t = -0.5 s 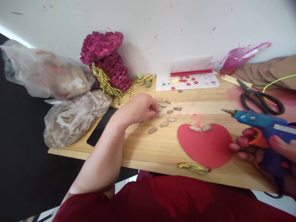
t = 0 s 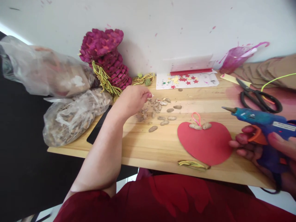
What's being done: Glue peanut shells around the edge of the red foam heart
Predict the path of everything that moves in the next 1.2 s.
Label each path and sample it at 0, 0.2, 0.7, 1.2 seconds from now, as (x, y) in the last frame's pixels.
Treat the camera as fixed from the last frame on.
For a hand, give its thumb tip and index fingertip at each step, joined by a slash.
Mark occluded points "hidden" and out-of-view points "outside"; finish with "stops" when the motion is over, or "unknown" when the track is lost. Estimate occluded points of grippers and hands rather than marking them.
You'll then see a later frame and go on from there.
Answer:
left hand: (148, 94)/(151, 99) (145, 94)/(149, 96) (163, 103)/(166, 104) (167, 102)/(168, 103)
right hand: (262, 138)/(249, 130) (259, 137)/(249, 131) (259, 135)/(250, 125) (265, 131)/(248, 129)

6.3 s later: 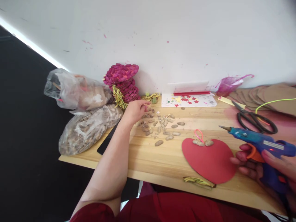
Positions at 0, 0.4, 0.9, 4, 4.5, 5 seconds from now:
blue hot glue gun: (263, 144) (263, 145) (268, 148) hidden hidden hidden
left hand: (145, 106)/(150, 105) (150, 108)/(150, 114) (151, 106)/(149, 113) (152, 110)/(148, 117) (154, 113)/(157, 113) (158, 141)/(157, 140)
right hand: (257, 149)/(249, 148) (251, 156)/(245, 147) (254, 159)/(249, 149) unknown

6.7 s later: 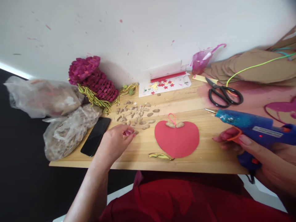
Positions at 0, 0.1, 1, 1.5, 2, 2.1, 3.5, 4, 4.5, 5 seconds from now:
peanut shell: (136, 132) (136, 132) (194, 127) (193, 124) (192, 123) (192, 123) (192, 122) (193, 123) (193, 121) (194, 125)
left hand: (132, 133)/(133, 132) (132, 133)/(132, 132) (186, 126)/(188, 127) (188, 123)/(188, 125) (179, 117)/(182, 119) (181, 118)/(183, 121) (187, 123)/(192, 122) (188, 122)/(191, 124) (184, 110)/(184, 115) (191, 125)/(193, 127)

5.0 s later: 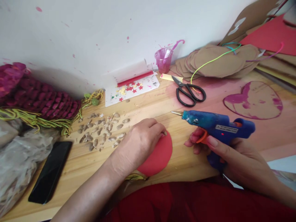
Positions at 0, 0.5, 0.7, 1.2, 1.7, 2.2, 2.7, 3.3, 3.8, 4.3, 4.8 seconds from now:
blue hot glue gun: (216, 125) (216, 125) (216, 125) (231, 126) (231, 143) (228, 142) (223, 139) (222, 138) (223, 136) (223, 136) (221, 136)
peanut shell: (164, 133) (164, 132) (164, 131) (154, 118) (153, 122) (156, 126) stops
left hand: (162, 133)/(165, 133) (160, 131)/(162, 132) (160, 131)/(161, 132) (157, 121)/(152, 121) (153, 123)/(150, 127) (156, 126)/(153, 128) (155, 127)/(154, 126) (155, 127)/(154, 125) stops
right hand: (204, 138)/(196, 139) (204, 137)/(195, 137) (205, 136)/(196, 138) (231, 132)/(206, 134) (228, 156)/(197, 157) (222, 159)/(199, 164) (217, 157)/(195, 159) (213, 151)/(198, 159) (216, 150)/(201, 159) (215, 151)/(203, 164) (215, 149)/(202, 163)

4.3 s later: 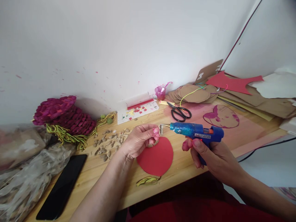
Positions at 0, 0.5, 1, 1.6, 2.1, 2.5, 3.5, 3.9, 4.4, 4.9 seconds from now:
blue hot glue gun: (197, 132) (196, 132) (196, 132) (196, 139) (194, 140) (194, 140) (196, 139) (193, 138) (191, 125) (183, 125)
peanut shell: (161, 129) (161, 129) (161, 130) (158, 127) (159, 127) (159, 127) (159, 127) (159, 128) (165, 134) (165, 138)
left hand: (160, 129)/(159, 131) (160, 129)/(159, 130) (160, 129)/(158, 130) (158, 127)/(156, 130) (159, 127)/(156, 131) (159, 128)/(156, 131) (159, 127)/(156, 132) (158, 127)/(156, 131) (162, 136)/(164, 135) (162, 140)/(163, 141)
right hand: (193, 139)/(192, 154) (193, 138)/(191, 154) (192, 139)/(190, 152) (191, 145)/(192, 164) (189, 147)/(197, 166) (190, 148)/(196, 165) (190, 147)/(195, 163) (189, 143)/(191, 157) (190, 125)/(184, 130) (184, 125)/(174, 130)

